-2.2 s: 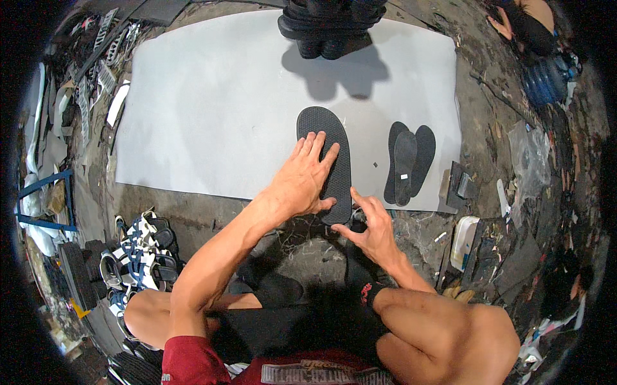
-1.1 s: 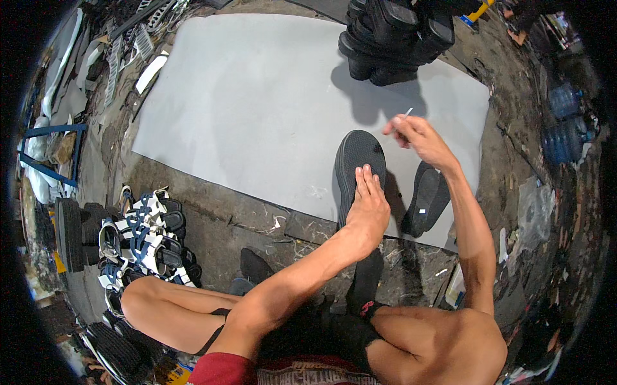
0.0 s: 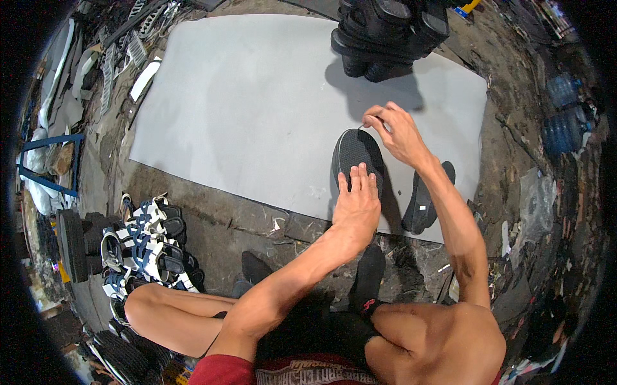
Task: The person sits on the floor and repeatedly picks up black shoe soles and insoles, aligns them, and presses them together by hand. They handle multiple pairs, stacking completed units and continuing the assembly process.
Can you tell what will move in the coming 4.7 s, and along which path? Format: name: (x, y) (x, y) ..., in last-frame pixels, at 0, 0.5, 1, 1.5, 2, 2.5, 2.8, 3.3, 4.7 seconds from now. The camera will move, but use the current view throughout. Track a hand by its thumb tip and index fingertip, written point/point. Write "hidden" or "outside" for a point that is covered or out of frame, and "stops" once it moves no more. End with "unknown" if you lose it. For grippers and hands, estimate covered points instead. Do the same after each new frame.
black textured sole template: (360, 168) (362, 185) (364, 188) (366, 188) (363, 190) (363, 189) (362, 190) (363, 186) (356, 179)
thin silver marking pen: (362, 126) (356, 159) (348, 195) (351, 198) (348, 232) (351, 245) (377, 236) hidden hidden
left hand: (364, 207)/(369, 173) (358, 223)/(372, 172) (358, 192)/(370, 165) (355, 193)/(373, 163) (357, 200)/(380, 160) (357, 201)/(382, 160) (356, 201)/(381, 159) (370, 222)/(353, 159) (352, 158)/(345, 134)
right hand: (369, 119)/(369, 121) (388, 246)/(385, 240) (355, 216)/(352, 205) (355, 217)/(354, 207) (360, 247)/(354, 237) (363, 258)/(357, 249) (380, 243)/(381, 240) (388, 196)/(394, 186) (346, 210)/(376, 180)

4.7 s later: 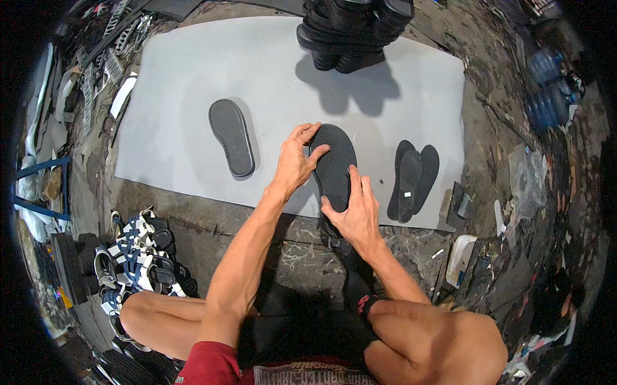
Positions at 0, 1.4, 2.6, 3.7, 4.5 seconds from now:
left hand: (327, 148)/(319, 124) (334, 195)/(340, 156) (342, 195)/(342, 166) (336, 172)/(349, 153) (336, 174)/(350, 152)
right hand: (327, 200)/(353, 167) (347, 228)/(354, 201) (349, 121)/(345, 123) (331, 196)/(330, 188) (331, 196)/(331, 188)

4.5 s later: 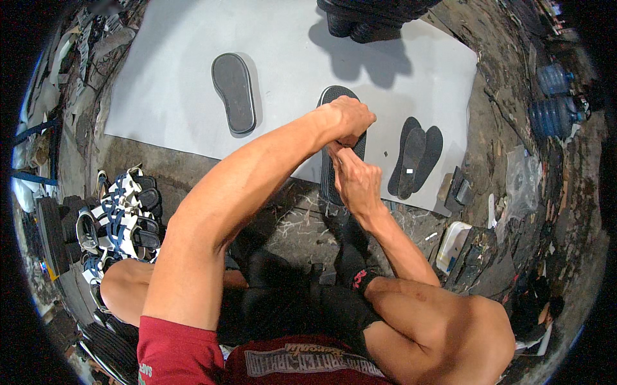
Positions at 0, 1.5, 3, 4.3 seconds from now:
thin silver marking pen: hidden hidden (357, 146) (411, 77)
left hand: (341, 144)/(358, 124) (355, 188)/(330, 130) (334, 114)/(330, 90) (349, 157)/(349, 134)
right hand: (336, 165)/(337, 157) (373, 148)/(379, 142) (333, 167)/(366, 141) (402, 86)/(392, 94)

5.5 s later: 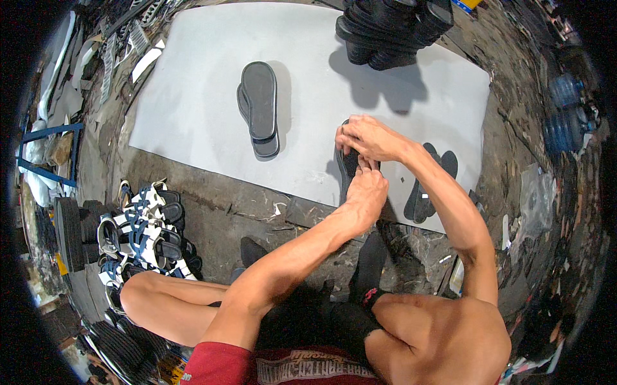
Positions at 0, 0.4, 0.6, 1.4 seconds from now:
left hand: (370, 190)/(368, 181) (368, 184)/(366, 169) (367, 185)/(366, 172) (360, 200)/(377, 151)
right hand: (339, 140)/(341, 143) (364, 121)/(359, 121) (359, 113)/(354, 114) (380, 241)/(379, 231)

